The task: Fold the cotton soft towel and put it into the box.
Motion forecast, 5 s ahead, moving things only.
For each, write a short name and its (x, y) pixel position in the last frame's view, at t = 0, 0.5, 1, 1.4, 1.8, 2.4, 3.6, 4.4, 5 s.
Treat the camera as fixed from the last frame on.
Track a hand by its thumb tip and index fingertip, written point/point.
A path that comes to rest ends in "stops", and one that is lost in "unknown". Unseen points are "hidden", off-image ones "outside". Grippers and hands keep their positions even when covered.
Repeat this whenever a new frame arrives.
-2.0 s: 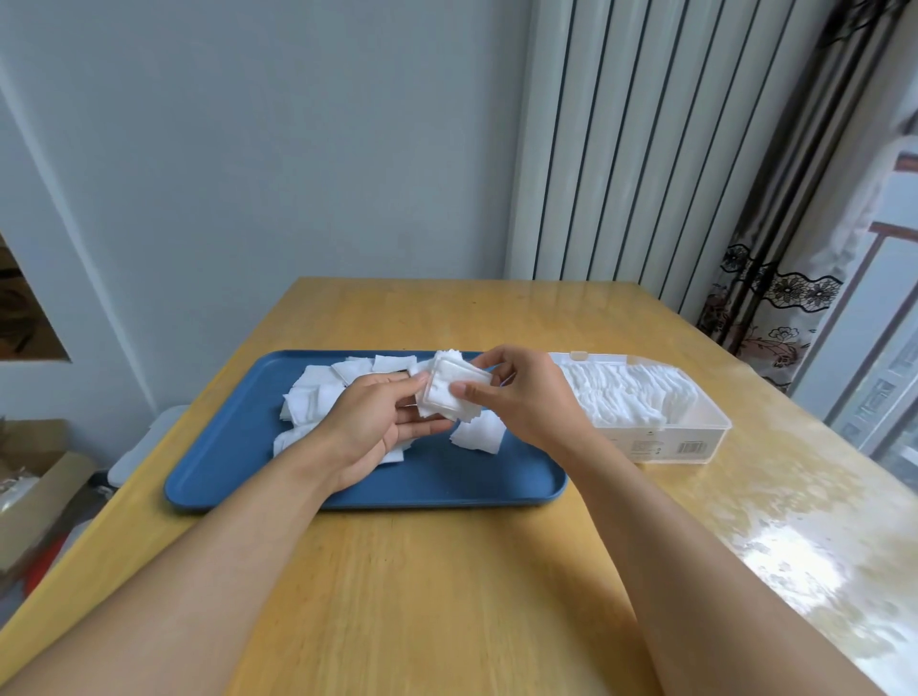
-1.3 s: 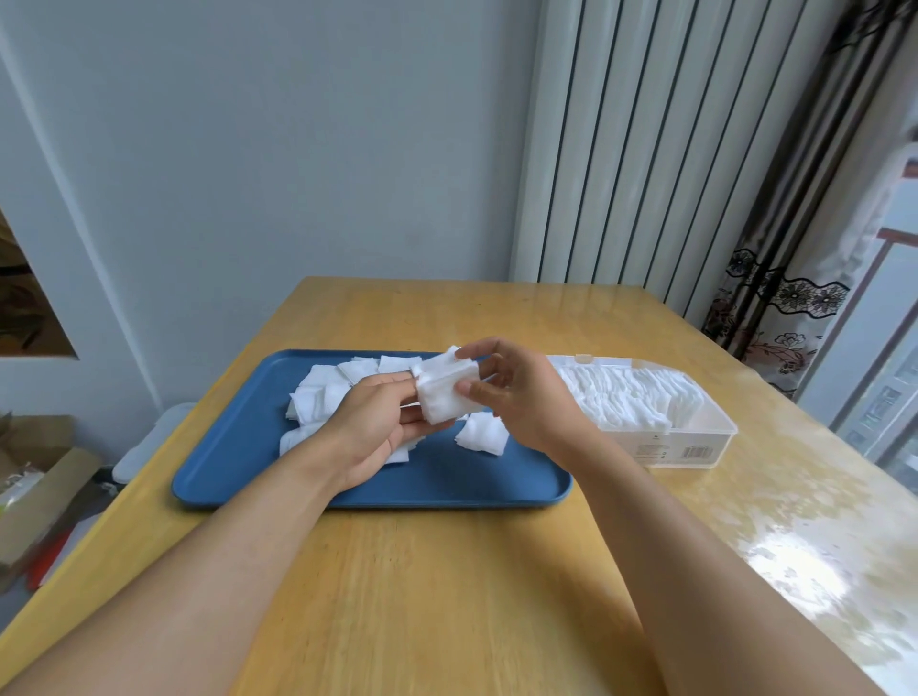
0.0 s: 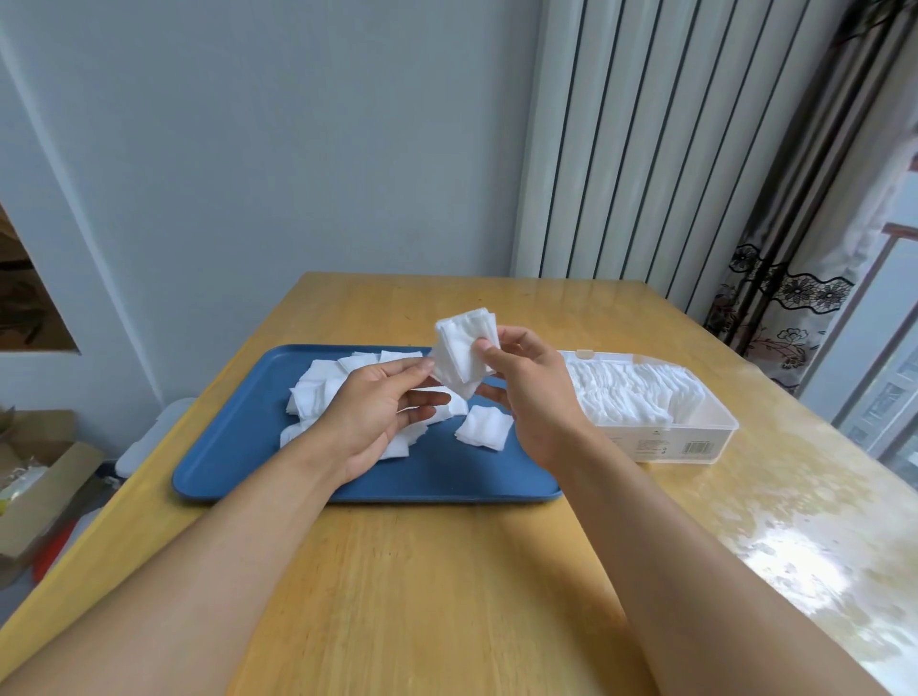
stack of white cotton pads: (465, 349) (455, 369) (455, 370) (464, 375) (476, 372) (690, 393) hidden hidden hidden
left hand: (429, 364)/(445, 371) (425, 373)/(448, 370) (451, 382)/(448, 371) (457, 396)/(445, 357) (451, 379)/(462, 354) (600, 452)/(601, 367) (562, 417)/(544, 342) (419, 416)/(412, 393) (404, 406)/(368, 363)
right hand: (480, 344)/(478, 340) (463, 361)/(454, 352) (464, 359)/(454, 387) (464, 362)/(472, 366) (509, 376)/(472, 344) (718, 393)/(696, 382) (678, 351)/(670, 374) (444, 380)/(453, 371) (411, 374)/(433, 376)

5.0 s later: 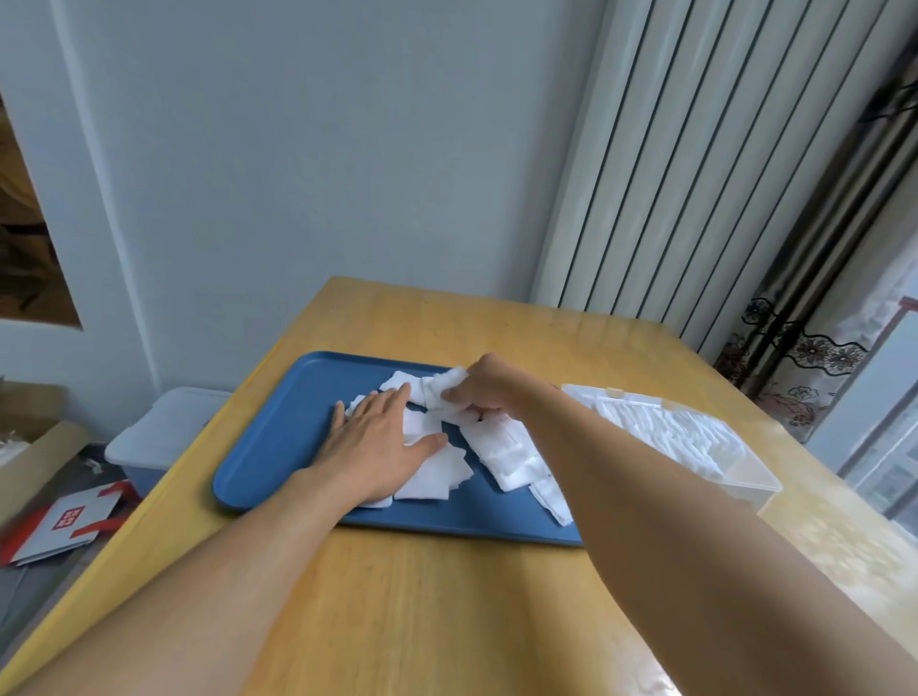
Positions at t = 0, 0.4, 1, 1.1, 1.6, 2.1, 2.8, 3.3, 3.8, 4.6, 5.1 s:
stack of white cotton pads: (449, 392) (462, 364) (480, 419) (488, 418) (476, 416) (469, 436) (468, 407) (480, 412) (479, 413) (491, 435) (457, 421)
left hand: (445, 429)/(407, 380) (433, 386)/(398, 352) (457, 417)/(446, 404) (450, 421)/(446, 401) (462, 432)/(472, 410) (435, 405)/(453, 411) (453, 394)/(450, 378) (460, 402)/(475, 395) (443, 396)/(455, 393) (487, 436)/(480, 404) (469, 424)/(474, 413)
right hand: (447, 395)/(467, 399) (466, 367)/(482, 363) (497, 413)/(492, 413) (511, 408)/(504, 410) (473, 424)/(484, 406) (480, 430)/(486, 427) (469, 418)/(475, 403) (494, 400)/(494, 404) (502, 401)/(513, 407) (503, 404)/(502, 388) (544, 404)/(525, 382)

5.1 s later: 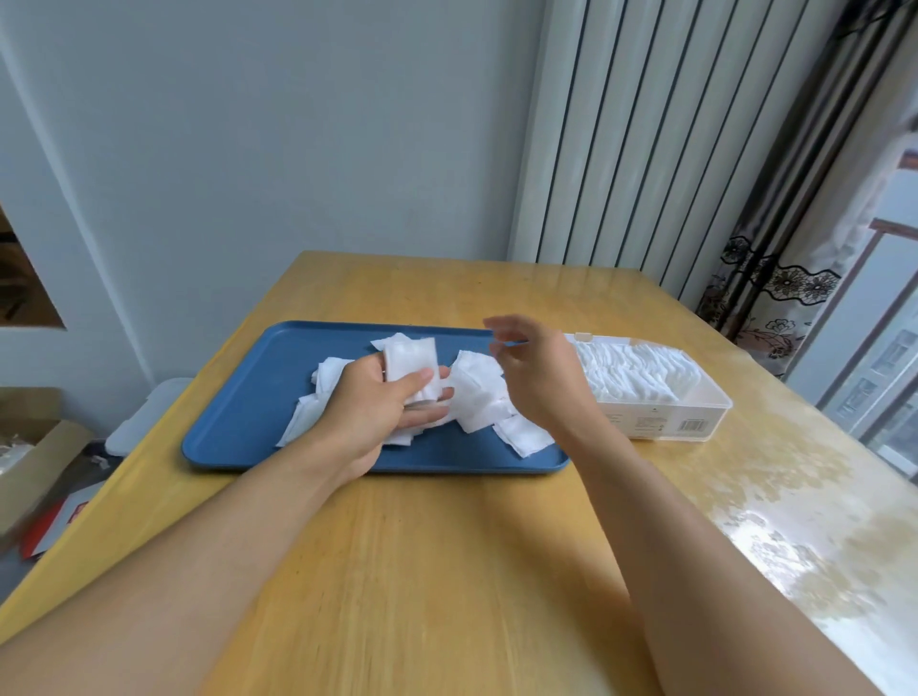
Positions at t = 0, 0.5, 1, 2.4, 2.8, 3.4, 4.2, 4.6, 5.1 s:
stack of white cotton pads: (412, 367) (388, 365) (418, 348) (420, 354) (423, 360) (422, 362) (446, 373) (534, 337) (691, 370)
left hand: (427, 371)/(433, 362) (396, 369)/(410, 355) (391, 338)/(406, 343) (397, 329)/(415, 336) (407, 335)/(423, 343) (393, 352)/(411, 351) (446, 386)/(410, 319) (523, 369)/(489, 281) (663, 430)/(651, 352)
right hand: (500, 347)/(482, 327) (455, 400)/(472, 385) (457, 361)/(453, 360) (445, 357)/(461, 363) (444, 359)/(456, 366) (449, 363)/(457, 366) (431, 367)/(444, 351) (522, 342)/(556, 345) (690, 375)/(684, 348)

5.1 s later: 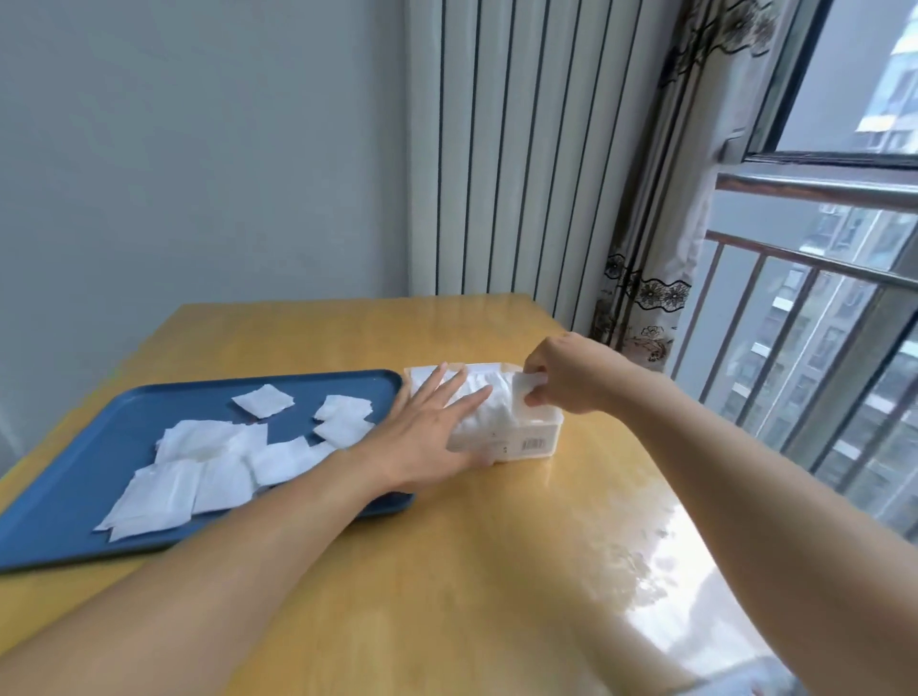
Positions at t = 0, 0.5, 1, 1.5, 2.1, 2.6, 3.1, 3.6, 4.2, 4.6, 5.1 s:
stack of white cotton pads: (343, 419) (343, 419) (343, 419) (343, 419) (308, 428) (283, 410) (278, 440) (304, 403) (269, 404) (269, 417) (244, 426)
left hand: (498, 454)/(491, 381) (486, 474)/(494, 395) (477, 485)/(492, 406) (360, 394)/(365, 351) (260, 434)/(278, 392) (281, 406)/(286, 381) (290, 429)/(281, 424) (277, 403)/(280, 395) (266, 406)/(284, 403) (266, 391)/(294, 418) (278, 395)/(296, 420)
right hand: (525, 398)/(524, 372) (520, 404)/(527, 405) (526, 402)/(519, 416) (491, 341)/(490, 350) (329, 446)/(342, 411) (299, 405)/(304, 404) (290, 421)/(300, 410) (339, 389)/(341, 390) (306, 401)/(313, 397) (298, 413)/(317, 406) (285, 418)/(302, 433)

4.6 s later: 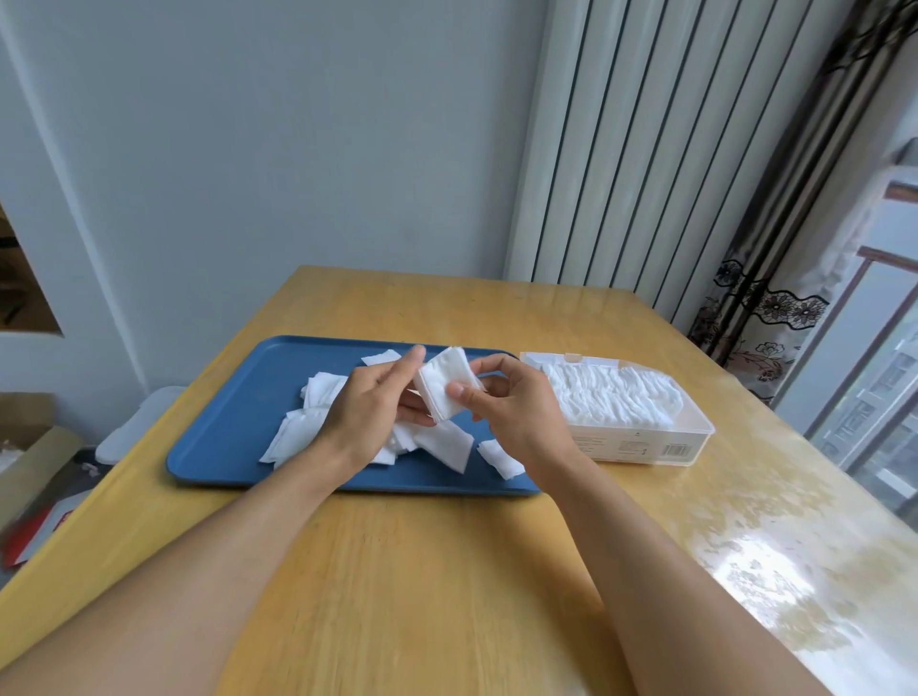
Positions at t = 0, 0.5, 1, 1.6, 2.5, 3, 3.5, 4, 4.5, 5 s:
stack of white cotton pads: (446, 382) (431, 387) (378, 366) (426, 378) (362, 362) (374, 359) (413, 392) (413, 394) (415, 380) (431, 389)
left hand: (422, 356)/(441, 387) (445, 362)/(441, 389) (380, 356)/(393, 353) (409, 386)/(439, 363) (358, 354)/(378, 353) (368, 349)/(385, 349) (425, 376)/(420, 368) (419, 350)/(413, 365) (406, 370)/(399, 366) (420, 373)/(435, 369)
right hand: (449, 383)/(464, 378) (443, 385)/(454, 403) (450, 450)/(445, 424) (432, 390)/(431, 389) (421, 436)/(406, 421) (465, 374)/(468, 358) (448, 378)/(464, 365) (448, 403)/(447, 410) (467, 387)/(472, 389) (451, 388)/(459, 373)

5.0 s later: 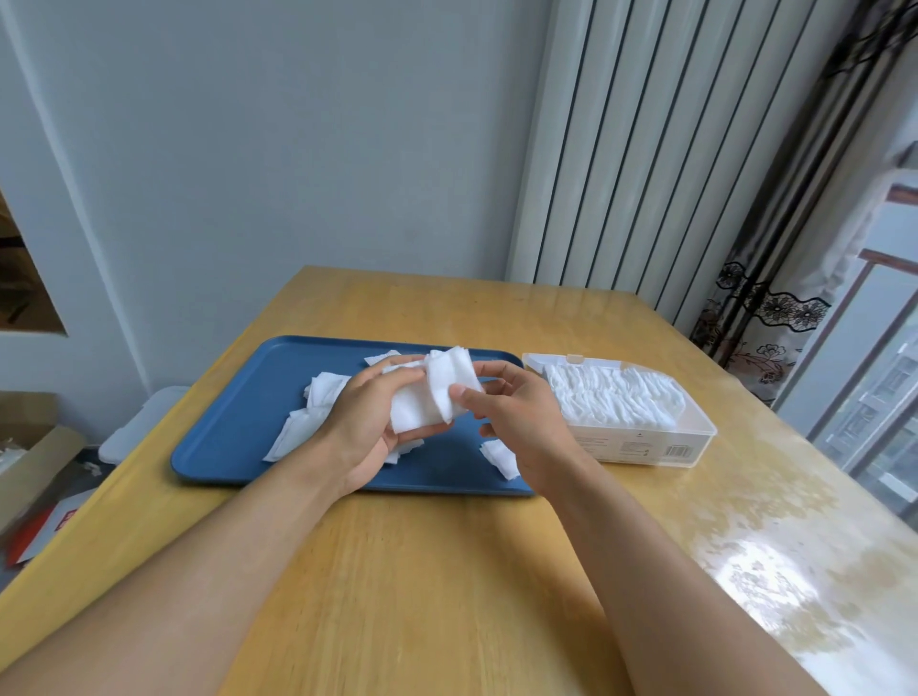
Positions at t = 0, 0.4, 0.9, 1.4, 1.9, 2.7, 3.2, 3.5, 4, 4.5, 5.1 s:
stack of white cotton pads: (433, 387) (428, 400) (434, 388) (429, 384) (437, 383) (634, 346) (696, 399) (668, 413) hidden hidden hidden
left hand: (422, 372)/(437, 368) (429, 369)/(436, 375) (423, 359)/(435, 365) (411, 390)/(437, 374) (445, 409)/(437, 360) (598, 397)/(556, 289) (649, 466)/(660, 409) (640, 466)/(650, 408) (646, 463)/(643, 366) (636, 473)/(625, 365) (507, 417)/(480, 348)
right hand: (453, 388)/(461, 372) (441, 400)/(458, 401) (444, 389)/(456, 394) (448, 392)/(448, 370) (452, 382)/(460, 368) (623, 344)/(633, 344) (696, 413)/(694, 391) (683, 416)/(688, 402) (675, 380)/(683, 408) (675, 378)/(692, 411) (565, 385)/(549, 369)

